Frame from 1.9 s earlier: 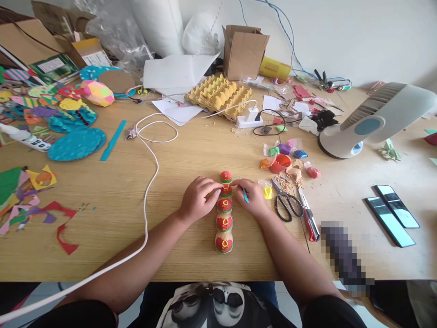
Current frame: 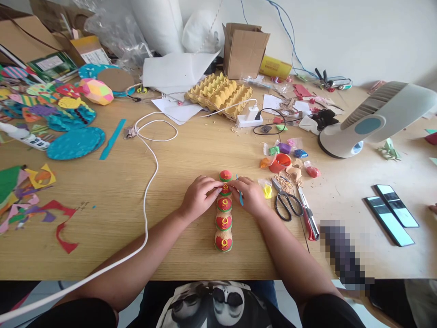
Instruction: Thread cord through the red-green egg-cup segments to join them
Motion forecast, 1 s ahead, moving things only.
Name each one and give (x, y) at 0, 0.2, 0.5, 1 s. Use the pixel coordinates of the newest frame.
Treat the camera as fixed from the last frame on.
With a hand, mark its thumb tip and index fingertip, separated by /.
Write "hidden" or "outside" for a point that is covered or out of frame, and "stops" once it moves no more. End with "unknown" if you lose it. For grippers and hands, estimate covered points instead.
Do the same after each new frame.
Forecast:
blue-handled craft tool: (241, 197) (241, 198) (243, 197) (254, 188)
right hand: (230, 187)/(226, 185) (230, 187)/(226, 186) (235, 186)/(227, 184) (238, 180)/(237, 180)

